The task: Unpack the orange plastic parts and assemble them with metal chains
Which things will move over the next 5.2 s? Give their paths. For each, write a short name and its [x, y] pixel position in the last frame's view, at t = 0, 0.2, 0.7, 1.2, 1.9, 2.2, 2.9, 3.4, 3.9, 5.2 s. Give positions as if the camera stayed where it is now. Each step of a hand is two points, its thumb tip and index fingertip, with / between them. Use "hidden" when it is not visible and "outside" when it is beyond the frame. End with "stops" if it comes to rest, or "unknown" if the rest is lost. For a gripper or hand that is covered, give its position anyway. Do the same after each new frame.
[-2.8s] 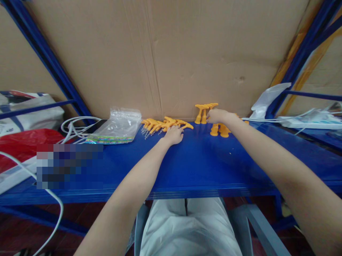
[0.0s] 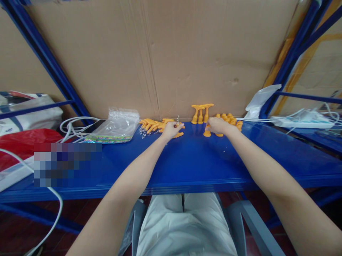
orange T-handle corkscrew: [177, 125] [180, 128] [182, 131] [181, 131] [180, 130] [181, 130] [180, 128] stops
orange plastic cap: [207, 132] [206, 132] [202, 133] [199, 127] [197, 128] [195, 129] [196, 128] [193, 127] stops
left hand: [183, 124]/[179, 130] [185, 130]/[180, 134] [186, 134]/[179, 135] [179, 132]/[175, 130] [175, 131]/[172, 129] [178, 131]/[174, 125] [179, 131]/[181, 126] [177, 130]/[179, 125] [177, 129]/[178, 125] [181, 129]/[177, 126]
right hand: [207, 128]/[206, 127] [205, 129]/[206, 128] [198, 133]/[204, 132] [197, 132]/[197, 128] [194, 132]/[192, 129] [191, 132]/[189, 131] [193, 132]/[188, 123] [193, 122]/[194, 126] [195, 127]/[194, 124] [192, 127]/[192, 125]

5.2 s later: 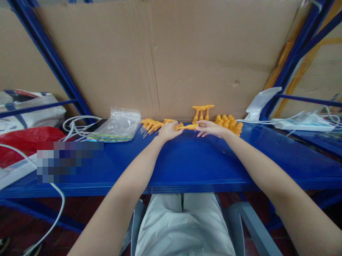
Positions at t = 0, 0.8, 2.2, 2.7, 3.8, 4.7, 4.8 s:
orange T-handle corkscrew: [178, 127] [178, 128] [182, 129] [194, 114] [198, 114] [195, 114] [193, 112]
orange plastic cap: [192, 127] [192, 127] [190, 130] [199, 125] [202, 127] [199, 127] [198, 126]
orange T-handle corkscrew: hidden hidden hidden hidden [184, 132] [192, 139] [191, 139]
left hand: [182, 130]/[178, 126] [182, 130]/[178, 126] [184, 132]/[181, 128] [177, 131]/[181, 127] [183, 135]/[186, 136] [188, 142]/[194, 143] [189, 142]/[194, 143]
right hand: [193, 127]/[193, 125] [193, 126]/[194, 128] [188, 136]/[185, 135] [196, 126]/[191, 123] [198, 124]/[194, 123] [197, 124]/[192, 121] [195, 123]/[190, 121]

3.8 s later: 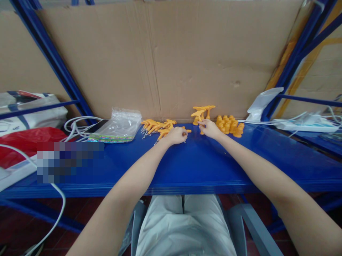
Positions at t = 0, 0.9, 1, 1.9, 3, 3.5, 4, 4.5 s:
orange T-handle corkscrew: [199, 114] [196, 114] [194, 113] [190, 110] stops
orange plastic cap: [203, 128] [200, 128] [199, 126] [190, 121] stops
orange T-handle corkscrew: [184, 132] [192, 140] stops
left hand: [184, 135]/[186, 137] [189, 143]/[194, 144] [189, 143]/[194, 144] [189, 142]/[194, 143] [189, 142]/[194, 142] [189, 142]/[194, 142] [190, 142]/[194, 142] [192, 141]/[193, 140]
right hand: [199, 125]/[194, 123] [197, 125]/[193, 122] [196, 123]/[191, 121] [188, 123]/[186, 115] [186, 126]/[187, 116] [185, 127]/[186, 117] [196, 131]/[192, 128] [217, 127]/[212, 126]

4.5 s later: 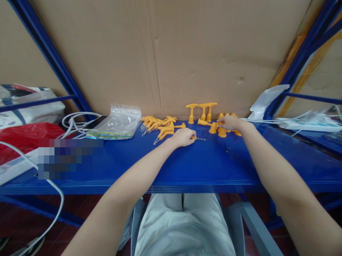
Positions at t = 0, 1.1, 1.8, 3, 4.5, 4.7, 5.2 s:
orange plastic cap: [213, 129] [208, 132] [205, 131] stops
capped orange corkscrew: [206, 124] [206, 124] [205, 123] [198, 114] stops
left hand: [193, 139]/[194, 138] [190, 137]/[185, 136] stops
right hand: [219, 125]/[214, 124] [203, 129]/[209, 132] [213, 124]/[209, 125] [196, 114]/[193, 117] [198, 106]/[196, 104] [201, 106]/[198, 104] [201, 105]/[198, 104]

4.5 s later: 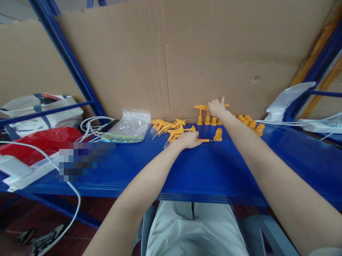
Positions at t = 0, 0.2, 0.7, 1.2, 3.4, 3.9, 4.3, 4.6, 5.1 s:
capped orange corkscrew: [208, 117] [208, 117] [207, 117] [208, 116] [211, 124] stops
left hand: [201, 141]/[196, 138] [201, 141]/[196, 139] [201, 141]/[196, 139] [202, 141]/[197, 138] [201, 141]/[196, 138] [201, 141]/[196, 139] [200, 140]/[197, 140] [194, 135]/[194, 138] [196, 138]/[191, 136]

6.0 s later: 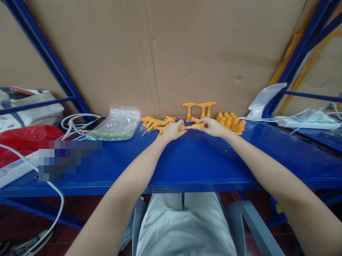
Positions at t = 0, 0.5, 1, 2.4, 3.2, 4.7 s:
orange T-handle corkscrew: [183, 128] [182, 127] [181, 127] [181, 127] [181, 127] [215, 103]
orange plastic cap: [198, 126] [196, 126] [196, 126] [194, 126] [195, 126] [214, 116]
right hand: [197, 128]/[194, 125] [196, 126]/[196, 126] [197, 122]/[197, 128] [196, 128]/[195, 122] [195, 122]/[197, 130] [213, 113]/[209, 111]

